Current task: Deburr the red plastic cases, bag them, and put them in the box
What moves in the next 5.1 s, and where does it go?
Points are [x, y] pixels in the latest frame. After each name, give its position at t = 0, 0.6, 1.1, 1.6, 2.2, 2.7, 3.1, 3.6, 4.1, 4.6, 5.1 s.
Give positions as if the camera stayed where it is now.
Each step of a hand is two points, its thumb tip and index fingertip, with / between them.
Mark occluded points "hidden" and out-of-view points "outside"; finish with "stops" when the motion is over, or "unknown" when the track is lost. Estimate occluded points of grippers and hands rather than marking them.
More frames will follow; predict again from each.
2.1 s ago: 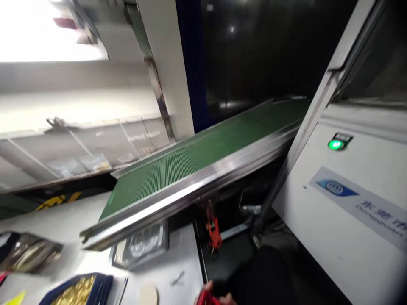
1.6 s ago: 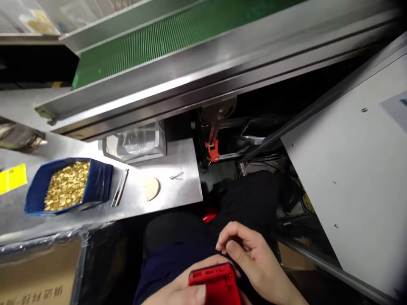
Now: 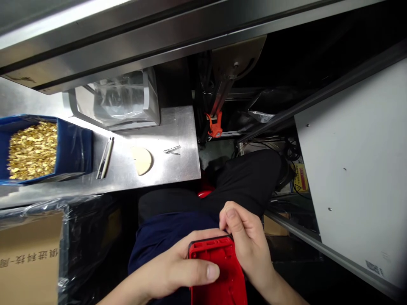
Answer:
red plastic case with black trim: [218, 273] outside outside [226, 288] [229, 278] [214, 291] [204, 274] [203, 260] [206, 258] [210, 262] [200, 242]
left hand: [221, 277]/[238, 249] outside/[237, 301] outside/[234, 287] [230, 275]/[251, 265] [233, 263]/[251, 254] [220, 275]/[233, 253] [205, 263]/[210, 241] [204, 250]/[215, 233] [208, 248]/[224, 231] [212, 246]/[219, 231] [186, 193]/[218, 208]
right hand: [227, 209]/[222, 234] [226, 247]/[213, 265] [225, 240]/[214, 253] [256, 179]/[253, 177] [261, 200]/[270, 211] [241, 201]/[234, 206] [208, 228]/[200, 239] [212, 210]/[206, 216] [250, 202]/[237, 208] [228, 217]/[212, 221] [220, 246]/[212, 238]

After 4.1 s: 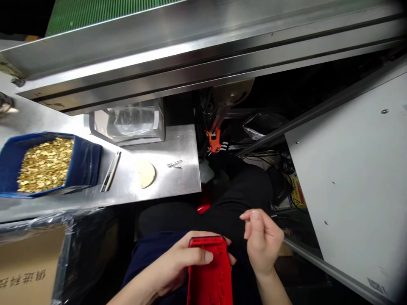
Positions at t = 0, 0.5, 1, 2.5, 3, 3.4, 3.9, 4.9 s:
red plastic case with black trim: [210, 271] [213, 274] [204, 254] [208, 243] [209, 234] [213, 230] [208, 232] [217, 233]
left hand: [212, 260]/[226, 244] [215, 258]/[221, 244] [190, 206]/[219, 220] [200, 214]/[207, 206] [201, 210]/[207, 200] [215, 243]/[218, 212] [197, 212]/[214, 218] [209, 218]/[216, 204]
right hand: [249, 214]/[238, 220] [230, 228]/[215, 232] [223, 257]/[215, 249] [209, 284]/[209, 268] [208, 258]/[208, 258] [212, 244]/[207, 235] [206, 248]/[203, 243] [217, 240]/[214, 239]

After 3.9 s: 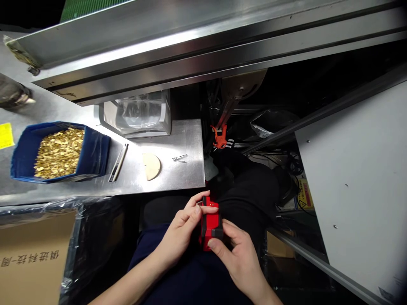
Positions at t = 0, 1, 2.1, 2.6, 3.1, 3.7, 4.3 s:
red plastic case with black trim: [211, 225] [220, 227] [231, 224] [167, 231] [158, 233] [174, 267] [188, 270]
cream half-round pad: [151, 166] [151, 166] [151, 166] [151, 166] [145, 171] [211, 283] [193, 284]
left hand: [201, 205]/[217, 213] [213, 212]/[219, 199] [209, 219]/[213, 192] [154, 205]/[174, 201] [148, 210]/[165, 206] [175, 217]/[194, 225] [188, 224]/[202, 232]
right hand: [208, 241]/[205, 236] [220, 233]/[217, 233] [246, 208]/[235, 209] [194, 201]/[194, 213] [144, 176]/[146, 169] [208, 292]/[205, 287] [212, 289]/[198, 286]

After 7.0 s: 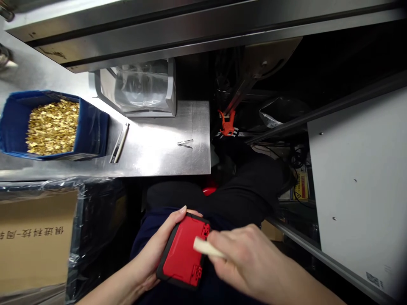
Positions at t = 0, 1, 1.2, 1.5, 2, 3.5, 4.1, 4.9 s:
red plastic case with black trim: [184, 251] [190, 254] [184, 251] [178, 243] [157, 230] [172, 229] [162, 226] [167, 221]
cream half-round pad: [210, 249] [196, 263] [206, 266] [219, 234] [150, 139] stops
orange air blow gun: [227, 124] [227, 124] [227, 124] [227, 124] [227, 124] [227, 232] [244, 228] [229, 141]
left hand: [187, 207]/[199, 217] [191, 212]/[203, 216] [186, 208]/[199, 217] [176, 201]/[191, 207] [142, 202]/[164, 198] [172, 221]/[181, 201] [163, 242]/[164, 190] [156, 198]/[183, 187]
right hand: [214, 257]/[215, 263] [213, 265]/[209, 268] [211, 263]/[200, 262] [216, 232]/[219, 234] [190, 140]/[190, 135] [246, 231]/[244, 228] [262, 225]/[262, 226] [235, 137]/[225, 132]

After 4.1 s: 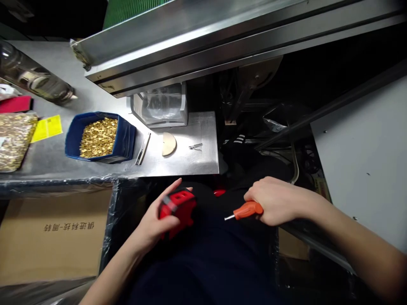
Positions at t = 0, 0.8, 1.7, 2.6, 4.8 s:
red plastic case with black trim: [177, 213] [182, 208] [181, 198] [207, 178] [202, 159]
orange air blow gun: [249, 210] [234, 143] [231, 131] [231, 127] [231, 127]
left hand: [180, 217]/[179, 181] [174, 185]/[194, 179] [176, 173]/[197, 173] [187, 169]/[185, 165] [167, 99]/[164, 100]
right hand: [267, 212]/[267, 212] [239, 139]/[231, 135] [230, 140]/[230, 135] [210, 178]/[211, 176] [218, 194]/[214, 197]

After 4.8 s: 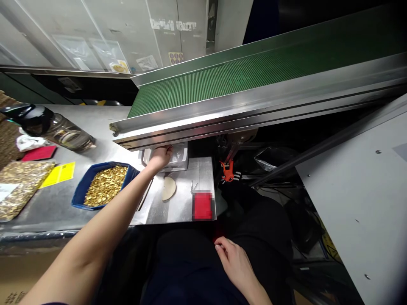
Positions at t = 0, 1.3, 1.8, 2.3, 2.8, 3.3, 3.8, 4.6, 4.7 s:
red plastic case with black trim: [202, 206] [202, 206] [202, 206] [202, 206] [202, 206] [202, 206] [202, 206] [210, 203] [228, 204]
small clear plastic bag: hidden hidden [244, 213] [256, 240] [270, 244] [252, 249] [244, 256] [196, 246] [200, 238]
right hand: [219, 245]/[215, 248] [222, 233]/[217, 238] [244, 219]/[234, 220] [256, 245]/[251, 247] [264, 249]/[262, 255] [257, 250]/[271, 271] [251, 247]/[258, 260] [215, 211]/[213, 212] [232, 217]/[230, 215]

